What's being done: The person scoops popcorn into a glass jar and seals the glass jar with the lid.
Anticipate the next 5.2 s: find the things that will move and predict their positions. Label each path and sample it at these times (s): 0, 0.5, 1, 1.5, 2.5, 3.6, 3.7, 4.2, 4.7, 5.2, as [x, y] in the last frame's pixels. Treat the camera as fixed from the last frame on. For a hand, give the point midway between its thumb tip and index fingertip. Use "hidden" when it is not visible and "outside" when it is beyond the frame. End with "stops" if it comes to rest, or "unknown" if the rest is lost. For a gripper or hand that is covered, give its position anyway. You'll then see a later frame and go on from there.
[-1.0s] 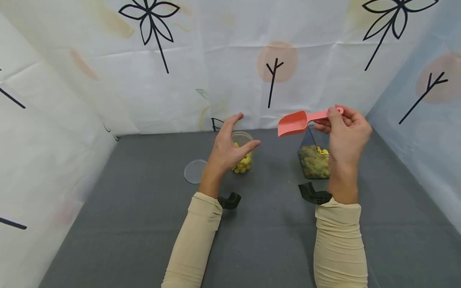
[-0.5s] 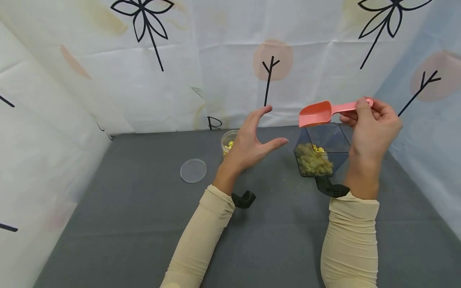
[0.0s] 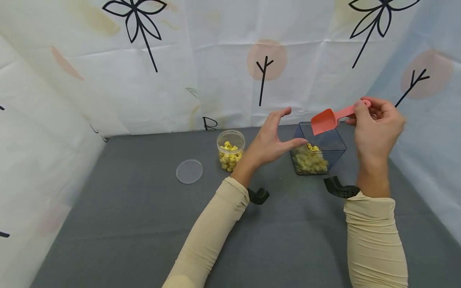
pink plastic scoop: [333, 118] [324, 134] [321, 140] [321, 141] [317, 144] [328, 140] [328, 140] [330, 140] [334, 138] [340, 135]
scoopful of yellow popcorn: hidden hidden hidden hidden hidden [314, 144] [314, 144] [315, 143] [317, 140] [321, 136]
left hand: [298, 124] [311, 131] [315, 133] stops
right hand: [360, 99] [334, 112] [328, 121] [330, 123] [330, 126] [350, 124] [350, 125] [351, 127] [356, 126] [365, 125]

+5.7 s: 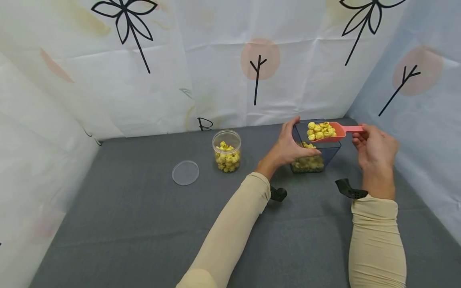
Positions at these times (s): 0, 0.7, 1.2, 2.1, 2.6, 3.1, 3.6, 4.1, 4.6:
pink plastic scoop: [339, 130] [331, 130] [327, 121] [293, 113] [270, 116] [258, 124] [253, 128] [251, 128] [249, 127]
scoopful of yellow popcorn: [321, 131] [312, 131] [308, 123] [276, 115] [254, 119] [243, 127] [239, 132] [237, 133] [230, 139]
left hand: [310, 133] [302, 130] [298, 122] [264, 114] [237, 119] [230, 133] stops
right hand: [363, 121] [354, 120] [351, 112] [317, 101] [292, 104] [279, 112] [274, 115] [272, 114] [270, 109]

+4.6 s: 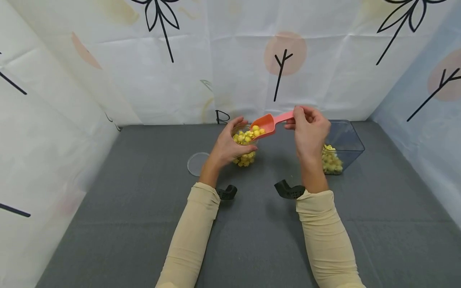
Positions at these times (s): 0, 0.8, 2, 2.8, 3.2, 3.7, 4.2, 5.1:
pink plastic scoop: [270, 123] [268, 122] [301, 114] [350, 114] [354, 122] [343, 131] [339, 136] [333, 140]
left hand: [249, 131] [250, 132] [253, 124] [292, 129] [312, 128] [332, 132] stops
right hand: [294, 106] [293, 105] [335, 104] [393, 101] [390, 103] [366, 110] [352, 117] [342, 125]

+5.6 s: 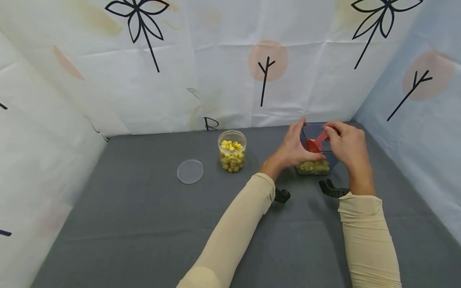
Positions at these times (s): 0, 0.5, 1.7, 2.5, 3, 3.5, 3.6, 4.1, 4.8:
pink plastic scoop: [317, 142] [318, 143] [328, 141] [336, 138] [337, 137] [338, 137] [339, 137] [339, 135] [337, 126]
scoopful of yellow popcorn: hidden [312, 147] [315, 146] [320, 139] [321, 137] [323, 137] [323, 137] [323, 136] [320, 126]
left hand: [316, 135] [316, 136] [316, 136] [316, 136] [316, 136] [316, 136] [316, 136] [316, 136] [308, 129]
right hand: [327, 126] [327, 125] [352, 125] [360, 126] [359, 128] [359, 128] [359, 128] [361, 125] [362, 117]

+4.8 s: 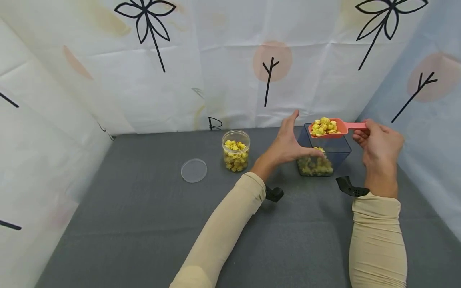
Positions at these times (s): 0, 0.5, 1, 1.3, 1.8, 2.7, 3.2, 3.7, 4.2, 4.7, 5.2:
pink plastic scoop: [341, 126] [334, 120] [316, 117] [302, 118] [279, 118] [266, 126] [262, 129] [260, 128] [256, 127] [257, 124] [278, 120]
scoopful of yellow popcorn: [324, 126] [316, 122] [298, 119] [285, 120] [263, 120] [252, 129] [249, 131] [245, 136] [234, 144] stops
left hand: [311, 129] [305, 122] [286, 119] [273, 120] [251, 120] [239, 130] [242, 138] stops
right hand: [366, 118] [359, 110] [340, 105] [325, 106] [302, 107] [286, 116] [282, 116] [281, 114] [276, 110] [281, 109] [306, 103]

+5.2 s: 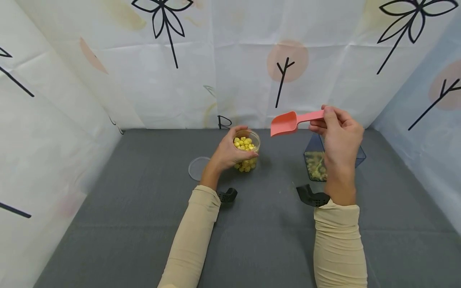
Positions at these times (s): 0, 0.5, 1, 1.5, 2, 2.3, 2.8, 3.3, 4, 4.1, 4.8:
pink plastic scoop: [292, 122] [320, 122] [344, 121] [356, 131] [336, 143] [330, 148] [327, 150] [327, 150] [320, 156] stops
left hand: [252, 140] [252, 140] [252, 141] [252, 141] [252, 141] [252, 141] [252, 141] [252, 140] [239, 132] [234, 128] [215, 131]
right hand: [323, 105] [359, 107] [391, 112] [401, 120] [367, 124] [352, 129] [350, 130] [349, 127] [305, 124] [298, 124] [258, 134]

